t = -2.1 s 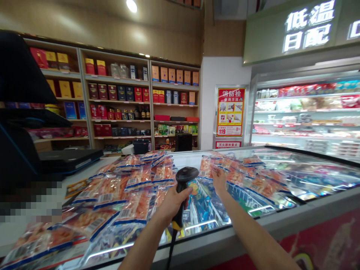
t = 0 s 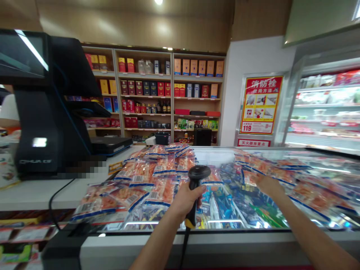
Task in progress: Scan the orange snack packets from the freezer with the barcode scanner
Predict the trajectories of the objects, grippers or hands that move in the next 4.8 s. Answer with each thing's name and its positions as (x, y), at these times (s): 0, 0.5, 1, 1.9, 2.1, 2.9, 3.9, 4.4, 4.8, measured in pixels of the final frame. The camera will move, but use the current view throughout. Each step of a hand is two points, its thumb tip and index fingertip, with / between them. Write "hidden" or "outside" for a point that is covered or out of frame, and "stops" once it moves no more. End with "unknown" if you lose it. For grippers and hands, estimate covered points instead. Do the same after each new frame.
black and yellow barcode scanner: (195, 189) (201, 190) (214, 191) (181, 176) (185, 176) (216, 185) (213, 185) (213, 190) (199, 183)
orange snack packet with blue trim: (251, 178) (248, 172) (244, 165) (204, 163) (202, 164) hidden hidden hidden hidden
orange snack packet with blue trim: (312, 198) (312, 198) (312, 198) (312, 198) (312, 198) (323, 186) (251, 167) (242, 161) (215, 172)
left hand: (205, 185)/(200, 191) (212, 187)/(207, 194) (227, 191)/(219, 197) (193, 172)/(186, 180) (197, 172)/(190, 180) (228, 183)/(223, 191) (225, 183)/(219, 190) (227, 189)/(218, 195) (210, 180)/(205, 188)

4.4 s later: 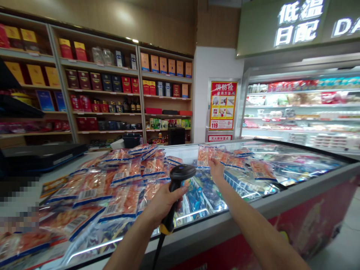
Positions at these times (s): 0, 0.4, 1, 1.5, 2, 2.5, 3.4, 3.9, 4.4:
black and yellow barcode scanner: (177, 190) (162, 186) (168, 181) (174, 182) (186, 174) (193, 162) (184, 170) (174, 172) (170, 170)
orange snack packet with blue trim: (205, 157) (180, 171) (178, 180) hidden hidden hidden hidden hidden hidden
orange snack packet with blue trim: hidden hidden hidden hidden (233, 159) (232, 155) (208, 152) (197, 152) (183, 157)
left hand: (188, 187)/(182, 194) (173, 181)/(169, 189) (178, 176)/(174, 185) (184, 177)/(180, 186) (196, 169)/(192, 178) (201, 157)/(198, 165) (194, 165)/(189, 172) (184, 168)/(179, 175) (181, 165)/(176, 174)
right hand: (210, 160)/(209, 159) (186, 169)/(186, 171) (175, 170)/(176, 172) (217, 160)/(217, 160) (221, 165)/(222, 160) (224, 164)/(223, 162) (212, 162)/(213, 164) (203, 163)/(203, 163) (188, 165)/(186, 165)

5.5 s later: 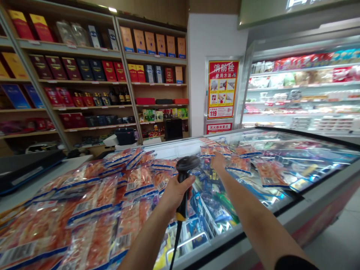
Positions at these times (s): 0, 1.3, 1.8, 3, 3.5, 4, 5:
black and yellow barcode scanner: (184, 181) (180, 194) (174, 209) (116, 210) (120, 209) (162, 193) (155, 207)
orange snack packet with blue trim: (214, 151) (212, 162) (210, 158) (160, 178) (160, 174) hidden hidden
left hand: (195, 176)/(191, 185) (194, 187)/(188, 196) (189, 203)/(184, 213) (131, 200)/(130, 209) (135, 200)/(134, 212) (173, 185)/(171, 196) (169, 197)/(163, 209)
right hand: (213, 157)/(214, 152) (212, 162)/(214, 166) (215, 159)/(216, 161) (165, 175)/(174, 166) (148, 175)/(152, 175) unknown

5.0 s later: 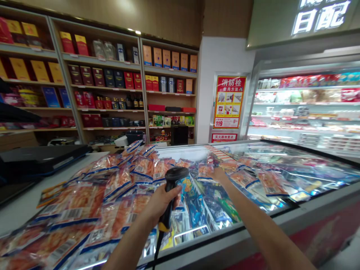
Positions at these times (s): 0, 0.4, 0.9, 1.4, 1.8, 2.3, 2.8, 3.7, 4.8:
black and yellow barcode scanner: (171, 192) (166, 197) (161, 200) (156, 189) (168, 190) (171, 189) (168, 191) (164, 195) (159, 200)
orange snack packet with blue trim: (205, 172) (203, 167) (191, 164) (179, 170) (162, 170) (162, 170) (162, 170) (162, 170) hidden
orange snack packet with blue trim: hidden hidden hidden hidden hidden (230, 167) (197, 178) (181, 178) hidden
orange snack packet with blue trim: hidden hidden hidden hidden hidden hidden hidden (212, 185) (200, 162)
left hand: (182, 185)/(177, 195) (177, 191)/(172, 199) (174, 196)/(167, 202) (168, 184)/(162, 191) (179, 185)/(174, 193) (184, 184)/(177, 191) (179, 186)/(174, 194) (176, 191)/(171, 198) (170, 196)/(165, 204)
right hand: (207, 172)/(212, 175) (210, 168)/(210, 168) (201, 165)/(201, 165) (187, 168)/(186, 169) (215, 169)/(216, 165) (231, 169)/(230, 168) (203, 176)/(202, 173) (211, 176)/(211, 174) (205, 162)/(209, 154)

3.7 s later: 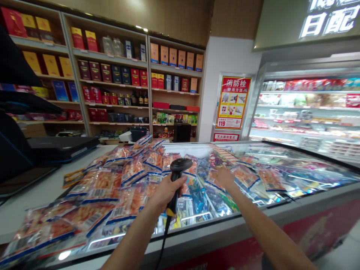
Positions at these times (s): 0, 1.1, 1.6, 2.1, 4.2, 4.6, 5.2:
black and yellow barcode scanner: (177, 180) (172, 184) (172, 182) (158, 177) (163, 185) (147, 180) (144, 182)
orange snack packet with blue trim: (215, 178) (205, 157) (197, 153) (188, 156) hidden hidden hidden
orange snack packet with blue trim: (245, 177) (245, 177) (245, 177) (245, 177) (196, 155) (190, 157) (180, 159)
left hand: (187, 177)/(182, 183) (183, 181)/(177, 187) (182, 180)/(176, 187) (168, 171)/(164, 180) (173, 183)/(168, 190) (160, 175)/(155, 184) (156, 177)/(151, 185)
right hand: (214, 170)/(215, 169) (210, 157)/(213, 150) (202, 153)/(205, 147) (192, 153)/(192, 148) (201, 151)/(202, 153) unknown

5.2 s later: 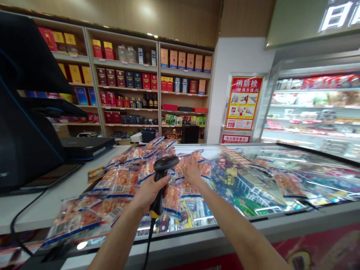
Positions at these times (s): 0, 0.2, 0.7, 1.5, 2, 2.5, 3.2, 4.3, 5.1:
black and yellow barcode scanner: (160, 179) (172, 178) (207, 174) (202, 175) (197, 176) (195, 182) (188, 180) (187, 173) (211, 175)
orange snack packet with blue trim: hidden hidden (271, 162) (258, 163) (230, 169) (232, 160) (221, 153) (201, 161) hidden
orange snack packet with blue trim: (289, 185) (289, 185) (289, 185) (289, 185) (289, 185) (289, 185) (289, 185) (289, 185) (260, 183)
left hand: (171, 175)/(167, 183) (183, 175)/(178, 183) (216, 172)/(211, 179) (210, 172)/(206, 177) (207, 173)/(203, 180) (205, 179)/(199, 185) (198, 178)/(192, 185) (196, 170)/(191, 176) (220, 172)/(214, 179)
right hand: (184, 165)/(185, 158) (202, 161)/(205, 154) (261, 168)/(259, 162) (255, 168)/(253, 166) (235, 172)/(234, 171) (235, 159)/(235, 160) (222, 153)/(222, 153) (223, 160)/(225, 156) (253, 179)/(256, 175)

